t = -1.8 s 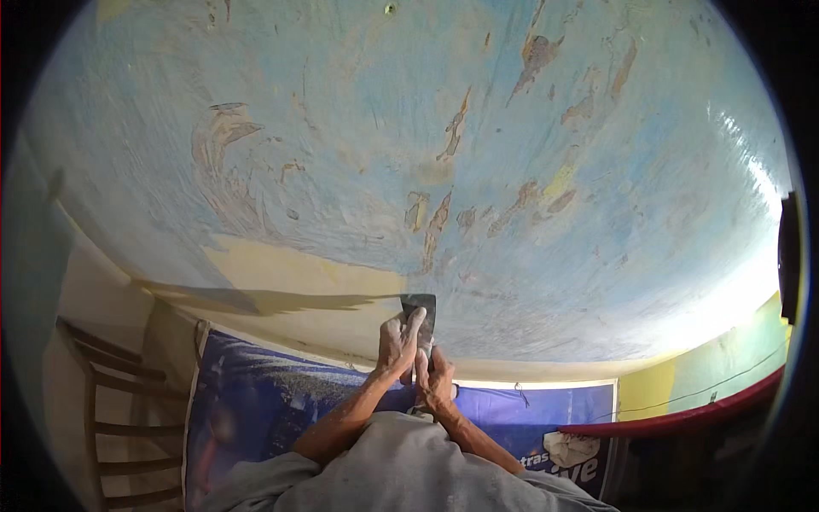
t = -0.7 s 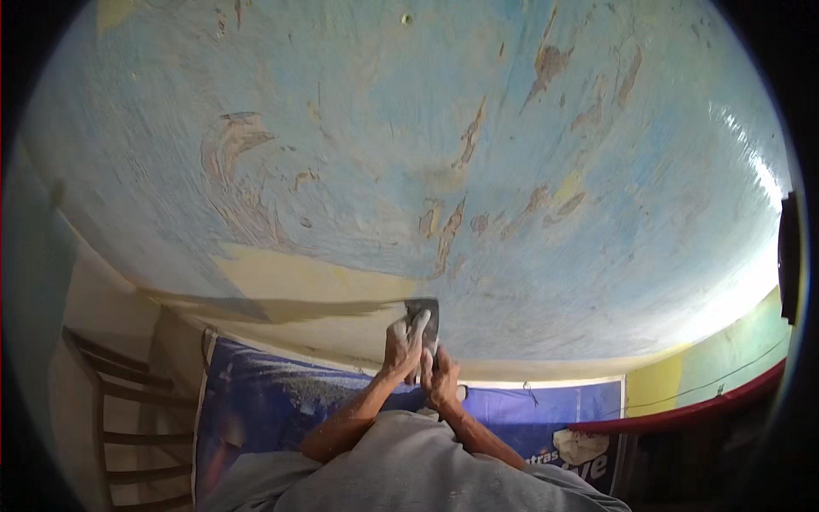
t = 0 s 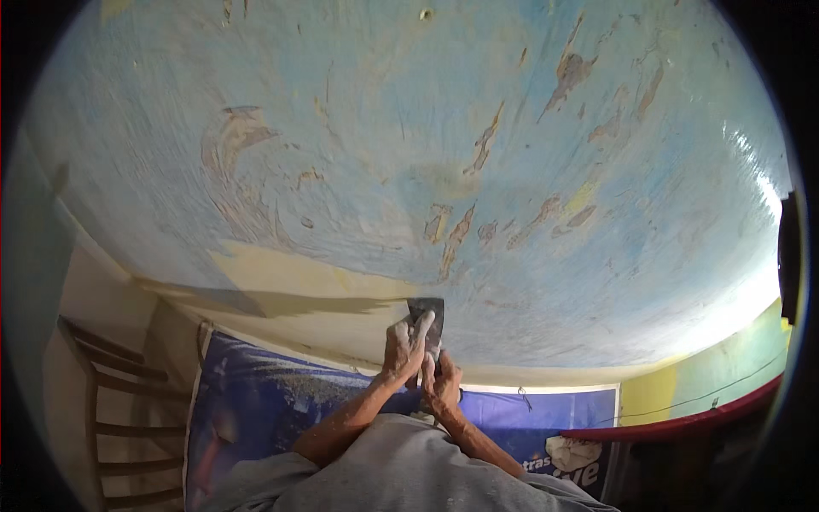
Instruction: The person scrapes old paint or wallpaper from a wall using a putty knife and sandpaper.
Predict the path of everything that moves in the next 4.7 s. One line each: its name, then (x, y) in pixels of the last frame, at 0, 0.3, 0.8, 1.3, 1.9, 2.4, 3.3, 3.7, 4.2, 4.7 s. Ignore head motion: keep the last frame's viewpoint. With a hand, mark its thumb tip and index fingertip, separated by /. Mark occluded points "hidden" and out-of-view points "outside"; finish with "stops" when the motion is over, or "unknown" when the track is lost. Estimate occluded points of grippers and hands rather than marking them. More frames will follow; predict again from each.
wide-blade putty knife: (430, 332) (431, 328) (432, 309) (429, 326) (426, 334) (428, 328) (430, 329) (427, 331) (428, 325) (430, 323)
right hand: (429, 353)/(432, 360) (430, 350)/(433, 352) (426, 340)/(430, 339) (421, 351)/(426, 354) stops

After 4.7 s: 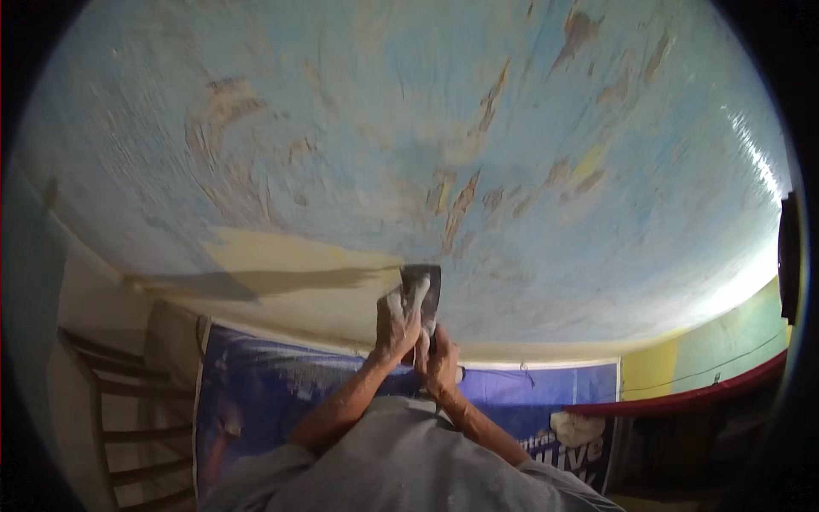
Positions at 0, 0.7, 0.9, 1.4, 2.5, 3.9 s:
wide-blade putty knife: (425, 302) (427, 303) (428, 312) (428, 290) (402, 315) (405, 313)
left hand: (425, 287)/(420, 292) (427, 296)/(420, 302) (426, 297)/(423, 288) (429, 287)/(422, 265) (396, 293)/(399, 310) (400, 295)/(403, 315)

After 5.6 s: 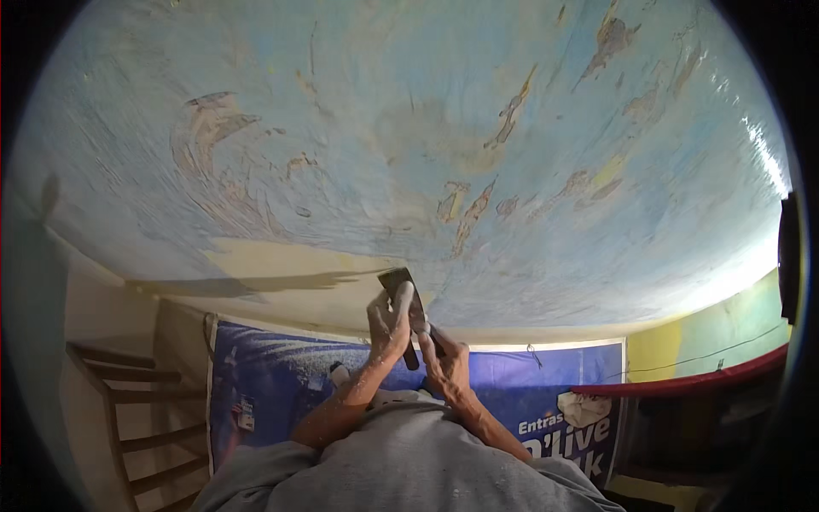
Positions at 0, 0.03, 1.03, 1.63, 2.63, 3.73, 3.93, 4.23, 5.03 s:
wide-blade putty knife: (413, 306) (415, 307) (425, 296) (429, 300) (417, 310) (436, 316) (393, 306) (414, 313) (417, 312)
putty knife with brown handle: (408, 348) (410, 350) (419, 343) (432, 343) (422, 352) (433, 356) (401, 344) (415, 352) (414, 353)
left hand: (407, 285)/(411, 303) (409, 286)/(412, 302) (410, 273)/(420, 298) (408, 280)/(435, 301) (400, 290)/(427, 308) (410, 293)/(433, 313) (377, 293)/(399, 304) (386, 296)/(411, 310) (384, 293)/(413, 308)
right hand: (424, 338)/(423, 326) (425, 337)/(423, 326) (439, 327)/(441, 310) (460, 341)/(457, 317) (445, 340)/(435, 318) (450, 345)/(444, 323) (417, 329)/(408, 308) (420, 340)/(413, 318) (429, 341)/(420, 317)

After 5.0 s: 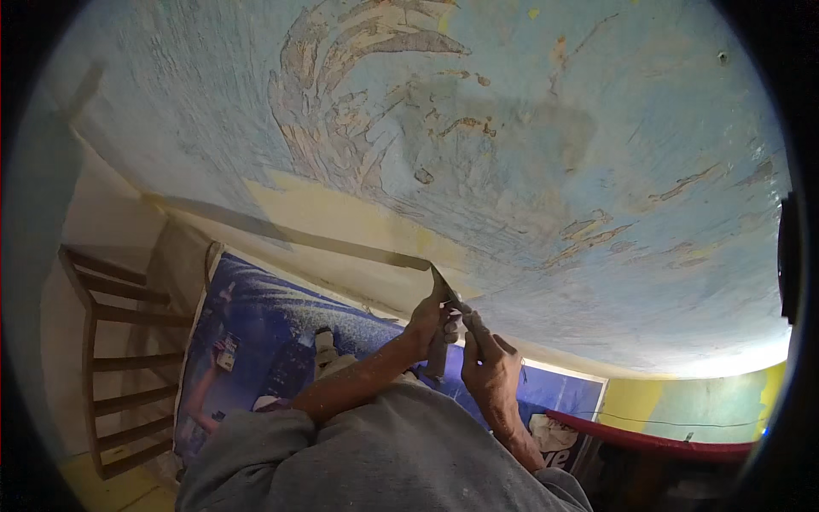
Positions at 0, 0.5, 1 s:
wide-blade putty knife: (458, 303) (411, 284) (480, 310)
putty knife with brown handle: (440, 343) (405, 322) (461, 350)
left hand: (427, 275)/(451, 297) (386, 262)/(405, 276) (466, 285)/(481, 309)
right hand: (465, 337)/(464, 311) (422, 319)/(423, 297) (493, 351)/(496, 328)

